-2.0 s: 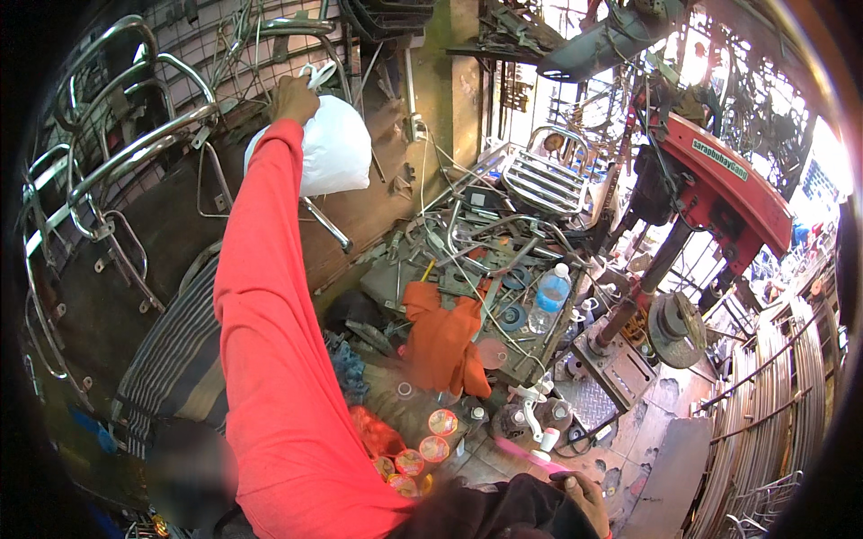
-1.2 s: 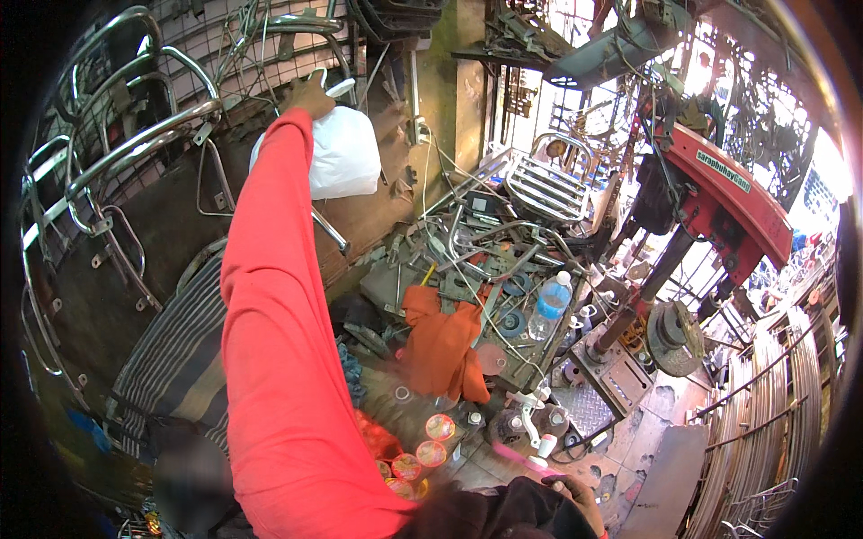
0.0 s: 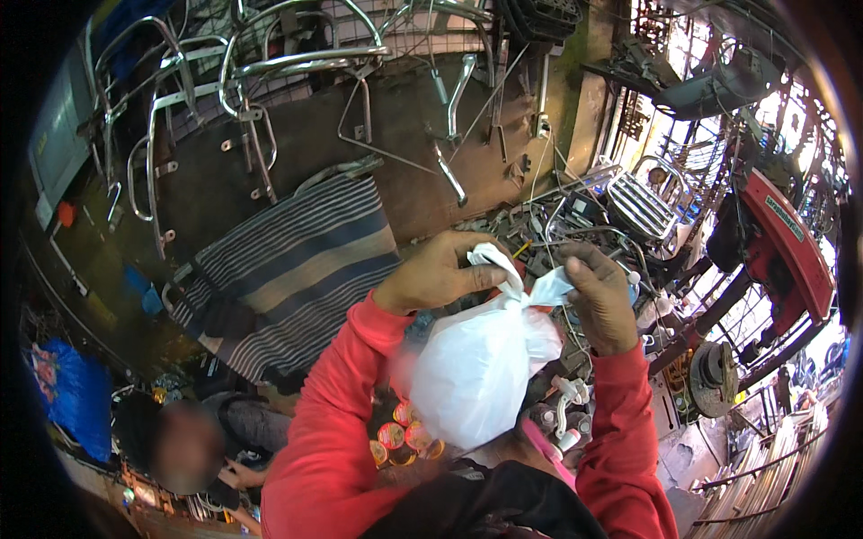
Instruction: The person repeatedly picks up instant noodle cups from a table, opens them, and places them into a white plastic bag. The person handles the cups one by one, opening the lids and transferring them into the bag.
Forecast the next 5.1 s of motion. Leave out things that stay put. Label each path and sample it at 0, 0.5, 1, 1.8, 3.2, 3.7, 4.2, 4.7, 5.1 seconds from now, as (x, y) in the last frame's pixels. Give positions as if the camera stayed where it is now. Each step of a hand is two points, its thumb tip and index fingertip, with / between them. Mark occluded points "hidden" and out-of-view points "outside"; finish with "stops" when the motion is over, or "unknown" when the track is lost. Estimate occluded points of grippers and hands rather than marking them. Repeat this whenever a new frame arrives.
white plastic bag: (475, 367) (554, 499) outside outside (459, 418) (391, 167) (404, 170) (407, 183) (413, 175)
left hand: (506, 279)/(506, 277) (543, 437)/(547, 422) (547, 482)/(544, 469) (534, 499)/(544, 482) (447, 374)/(454, 367) (404, 131)/(401, 128) (415, 131)/(419, 129) (422, 152)/(421, 142) (407, 202)/(402, 192)
right hand: (569, 258)/(560, 244) (553, 465)/(586, 363) (564, 506)/(571, 453) (544, 518)/(555, 485) (475, 335)/(462, 337) (547, 388)/(544, 383) (570, 436)/(567, 434) (564, 434)/(561, 431) (496, 439)/(491, 429)

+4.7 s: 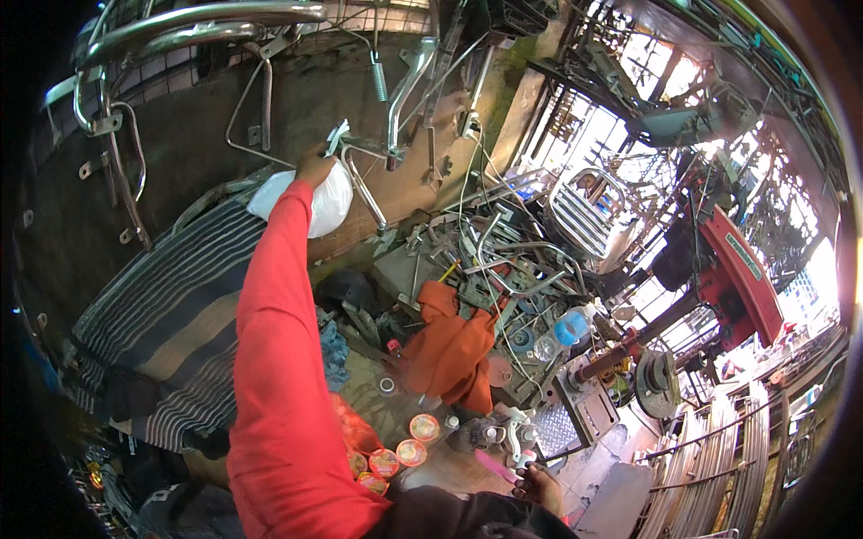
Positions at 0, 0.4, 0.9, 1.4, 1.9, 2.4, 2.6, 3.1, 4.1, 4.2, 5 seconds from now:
white plastic bag: (313, 199) (331, 203) (343, 237) stops
left hand: (331, 157)/(329, 144) (320, 236)/(313, 221) (429, 485)/(430, 476) outside outside outside outside outside outside outside outside
right hand: (534, 469)/(528, 465) (487, 508)/(476, 496) outside unknown

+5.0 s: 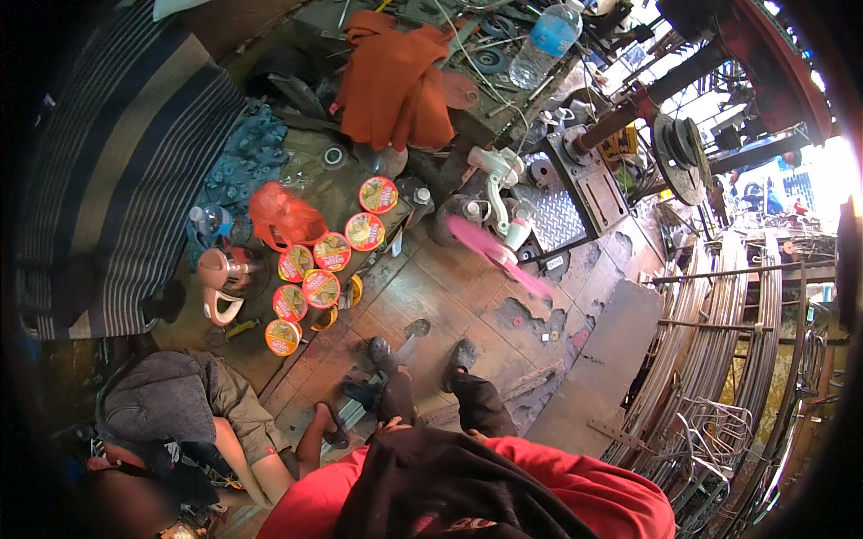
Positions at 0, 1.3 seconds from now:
left hand: (335, 426)/(331, 420) (385, 313)/(376, 312)
right hand: (455, 450)/(455, 440) (397, 228)/(395, 208)

